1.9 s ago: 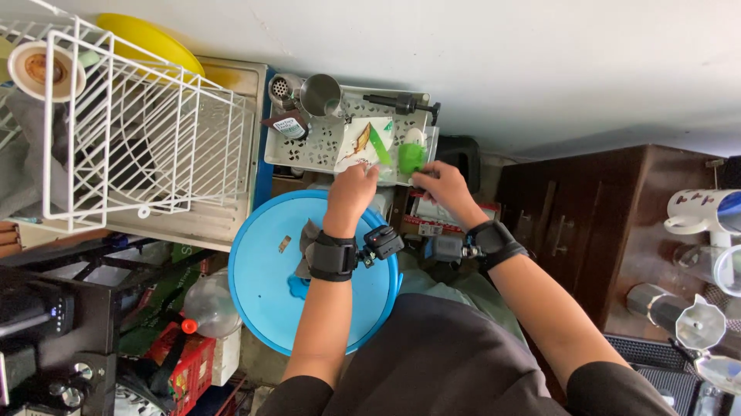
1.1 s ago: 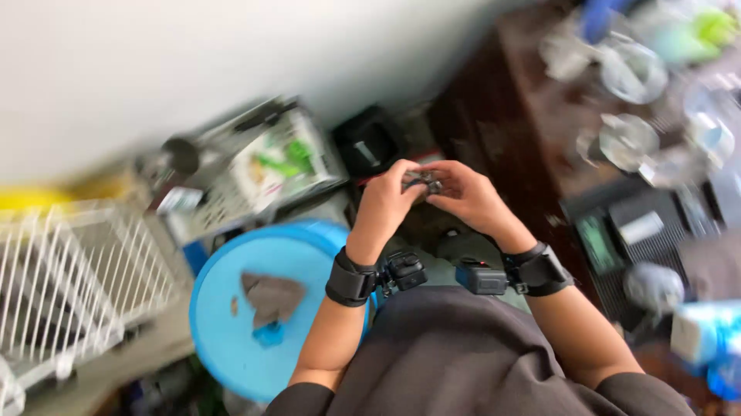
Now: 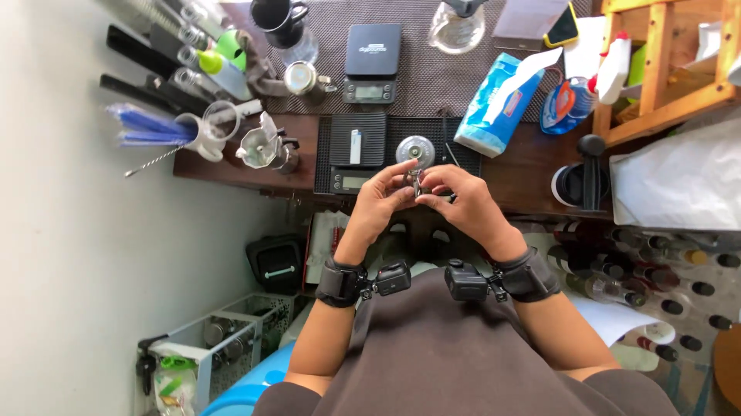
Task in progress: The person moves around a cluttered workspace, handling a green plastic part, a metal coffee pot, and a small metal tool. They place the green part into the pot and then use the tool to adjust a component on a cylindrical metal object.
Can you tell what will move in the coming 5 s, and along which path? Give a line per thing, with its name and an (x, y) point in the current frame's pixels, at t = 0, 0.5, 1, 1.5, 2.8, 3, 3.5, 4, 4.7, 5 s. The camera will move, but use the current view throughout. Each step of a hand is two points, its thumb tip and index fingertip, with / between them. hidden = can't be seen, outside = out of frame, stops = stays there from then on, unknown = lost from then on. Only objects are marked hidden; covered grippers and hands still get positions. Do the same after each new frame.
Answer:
small folding metal stove burner: (416, 181) (428, 167) (431, 154) (432, 159) (423, 164) (427, 167) (427, 159) (423, 162) (415, 158) (420, 156)
left hand: (410, 190)/(414, 162) (423, 169)/(421, 157) (421, 153)/(424, 147) (427, 184)/(430, 158) (424, 187)/(432, 127) (425, 187)/(432, 129) (421, 167)/(420, 150) (417, 161)/(403, 153) (415, 172)/(415, 141) (416, 165)/(420, 147)
right hand: (421, 197)/(425, 182) (433, 150)/(433, 141) (432, 142)/(431, 132) (432, 136)/(431, 127) (428, 138)/(428, 116) (434, 139)/(430, 121) (433, 136)/(422, 127) (427, 137)/(404, 140) (427, 133)/(418, 139) (435, 131)/(428, 137)

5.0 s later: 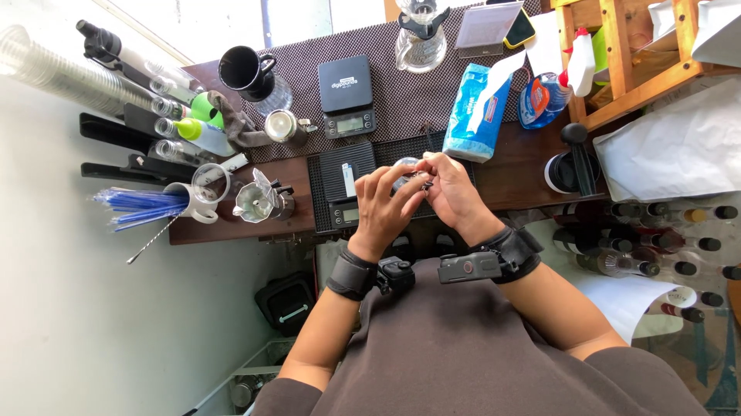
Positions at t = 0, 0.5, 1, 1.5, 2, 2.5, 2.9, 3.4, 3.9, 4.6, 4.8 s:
small folding metal stove burner: (424, 181) (405, 178) (413, 171) (421, 157) (436, 157) (439, 166) (443, 180) (439, 183) stops
grey gas canister: (405, 171) (405, 171) (405, 178) (406, 169) (398, 168) (400, 183) (407, 190) (404, 195) stops
left hand: (423, 192)/(424, 175) (406, 185)/(408, 173) (413, 203)/(388, 152) (414, 187)/(398, 146) (408, 190)/(386, 146) (411, 205)/(390, 162) (416, 213)/(399, 169) (404, 210)/(397, 170) stops
right hand: (431, 153)/(426, 161) (410, 173)/(405, 153) (415, 174)/(407, 159) (425, 162)/(418, 147) (443, 164)/(433, 121) (440, 184)/(434, 145) (442, 176)/(446, 136) (456, 206)/(439, 171) (469, 170)/(444, 151) (453, 160)/(458, 135) (450, 188)/(446, 166)

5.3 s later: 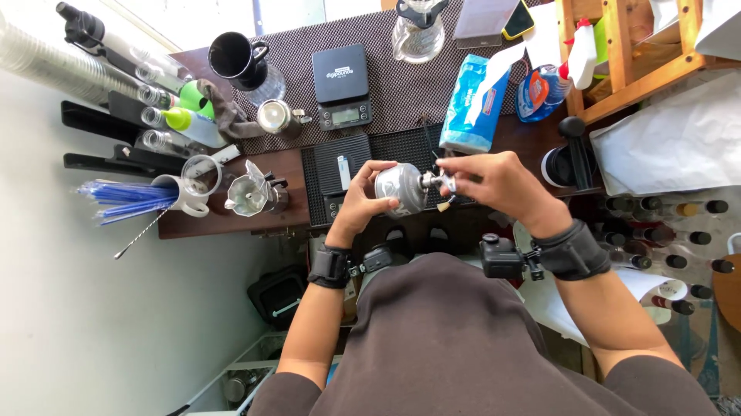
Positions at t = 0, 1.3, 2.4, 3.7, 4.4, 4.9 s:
small folding metal stove burner: (440, 181) (442, 190) (430, 183) (425, 194) (424, 198) (422, 204)
grey gas canister: (399, 190) (404, 195) (385, 194) (389, 198) (388, 202) (382, 210)
left hand: (400, 201)/(395, 163) (402, 207)/(405, 175) (385, 196)/(382, 167) (398, 232)/(383, 177) (397, 224)/(386, 184) (369, 188)/(386, 183)
right hand: (450, 185)/(442, 161) (454, 174)/(446, 169) (441, 192)/(442, 151) (418, 194)/(414, 197) (415, 195)/(410, 197) (440, 170)/(426, 168)

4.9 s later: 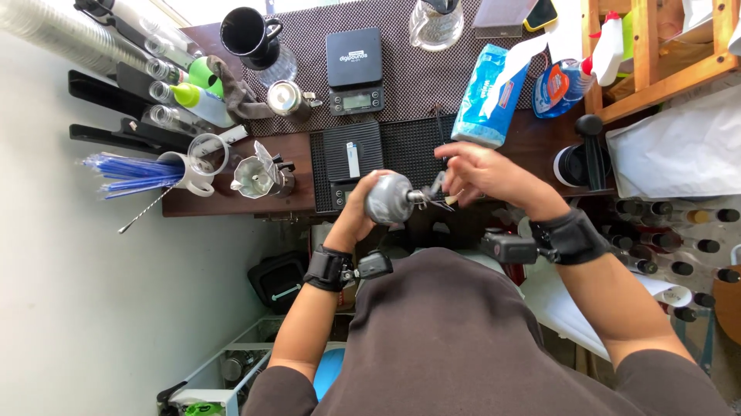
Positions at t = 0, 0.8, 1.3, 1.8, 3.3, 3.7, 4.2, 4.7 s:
small folding metal stove burner: (432, 195) (440, 193) (441, 191) (445, 166) (447, 180) (446, 173) (447, 171) (444, 167)
grey gas canister: (390, 199) (401, 201) (401, 199) (400, 186) (409, 192) (406, 187) (408, 183) (406, 179)
left hand: (378, 176)/(395, 172) (388, 166)/(418, 193) (392, 170)/(417, 195) (387, 159)/(417, 175) (400, 172)/(420, 178) (407, 177)/(406, 167) (416, 182)/(407, 164) (398, 159)/(413, 158)
right hand: (453, 161)/(437, 159) (440, 203)/(426, 158) (435, 199)/(435, 189) (441, 175)/(456, 131) (439, 187)/(436, 177) (440, 181)/(435, 172) (439, 179)/(437, 170) (436, 173)/(437, 166)

